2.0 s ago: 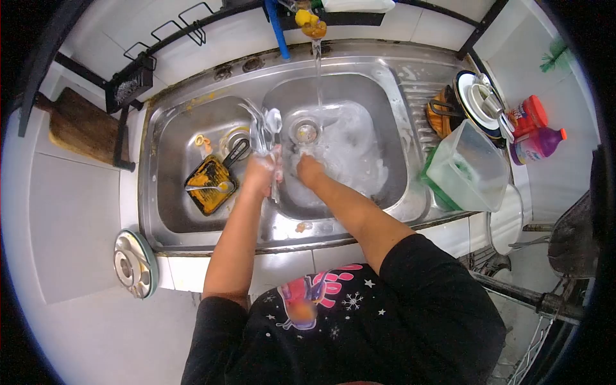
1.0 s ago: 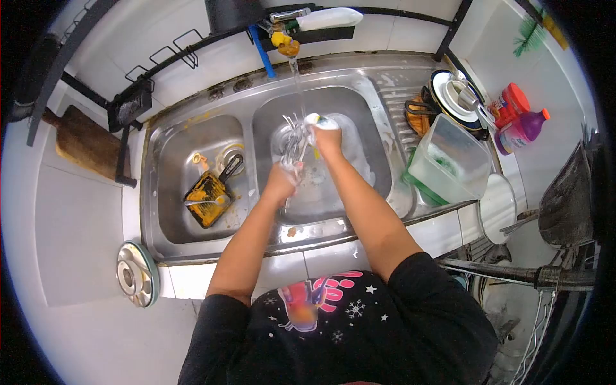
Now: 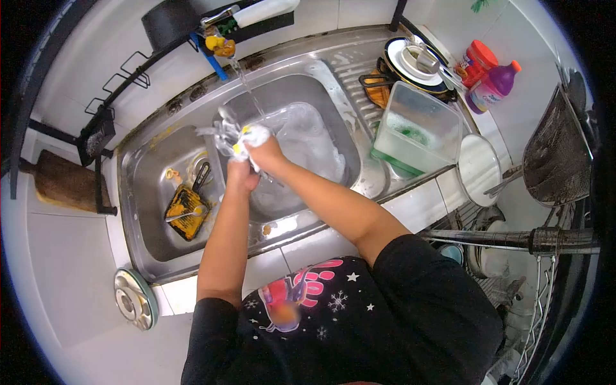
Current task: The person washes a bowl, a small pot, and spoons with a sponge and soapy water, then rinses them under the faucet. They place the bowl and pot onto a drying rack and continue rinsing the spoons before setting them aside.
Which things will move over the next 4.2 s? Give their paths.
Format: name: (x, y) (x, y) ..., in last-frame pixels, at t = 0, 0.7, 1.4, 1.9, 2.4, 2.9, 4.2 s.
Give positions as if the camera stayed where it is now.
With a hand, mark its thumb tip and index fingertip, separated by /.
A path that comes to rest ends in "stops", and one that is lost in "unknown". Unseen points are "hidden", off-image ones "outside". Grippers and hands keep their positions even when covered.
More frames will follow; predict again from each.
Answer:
bunch of metal spoons and forks: (236, 142) (250, 138) (233, 85) (248, 95) (260, 111) (255, 118) (267, 121)
yellow sponge: (249, 138) (316, 182) stops
left hand: (248, 141)/(254, 140) (265, 140)/(264, 137) (249, 83)/(254, 85) (263, 99)/(272, 102) (203, 45)/(184, 39) (228, 2)/(210, 6) (248, 84)/(249, 84)
right hand: (246, 142)/(246, 132) (304, 171)/(299, 154) (251, 88)/(250, 96) (256, 115)/(254, 113) (269, 134)/(268, 130) (266, 139)/(263, 134) (261, 129)/(265, 134)

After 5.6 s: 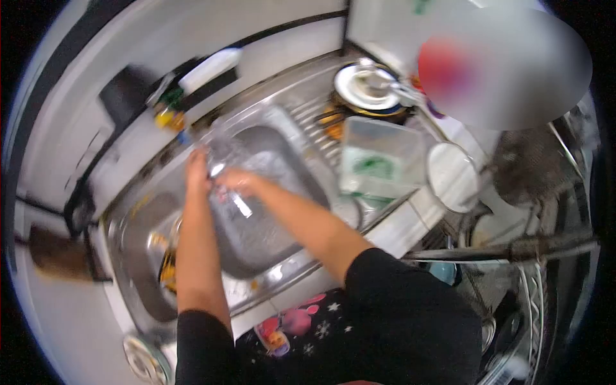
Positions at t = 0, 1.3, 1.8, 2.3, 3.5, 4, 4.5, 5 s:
bunch of metal spoons and forks: (223, 179) (223, 181) (229, 179) (225, 178) (217, 175) (201, 162) (214, 179) (220, 204)
left hand: (201, 146)/(202, 147) (211, 161)/(204, 157) (207, 166)/(205, 161) (195, 157)/(199, 154) (233, 184)/(235, 181) (214, 161)/(220, 160) (231, 183)/(236, 181) (238, 206)/(235, 202)
right hand: (213, 183)/(215, 190) (219, 194)/(220, 196) (225, 188)/(221, 187) (231, 178)/(230, 172) (205, 174)/(204, 179) (216, 181)/(221, 169) (233, 207)/(227, 185) (241, 239)/(238, 218)

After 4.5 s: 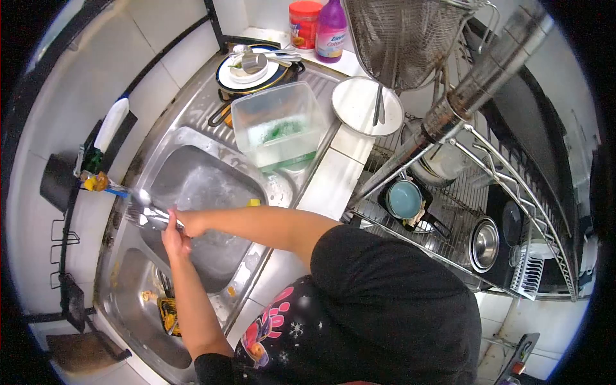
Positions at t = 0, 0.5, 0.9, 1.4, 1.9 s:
bunch of metal spoons and forks: (154, 216) (165, 233) (172, 239) (166, 246) (169, 253)
left hand: (169, 212)/(174, 208) (177, 227)/(175, 225) (188, 235)/(180, 223) (178, 242)/(184, 237) (176, 246)/(184, 243)
right hand: (180, 232)/(167, 215) (198, 256)/(188, 239) (192, 263)/(181, 243) (194, 261)/(180, 248) (198, 267)/(191, 252)

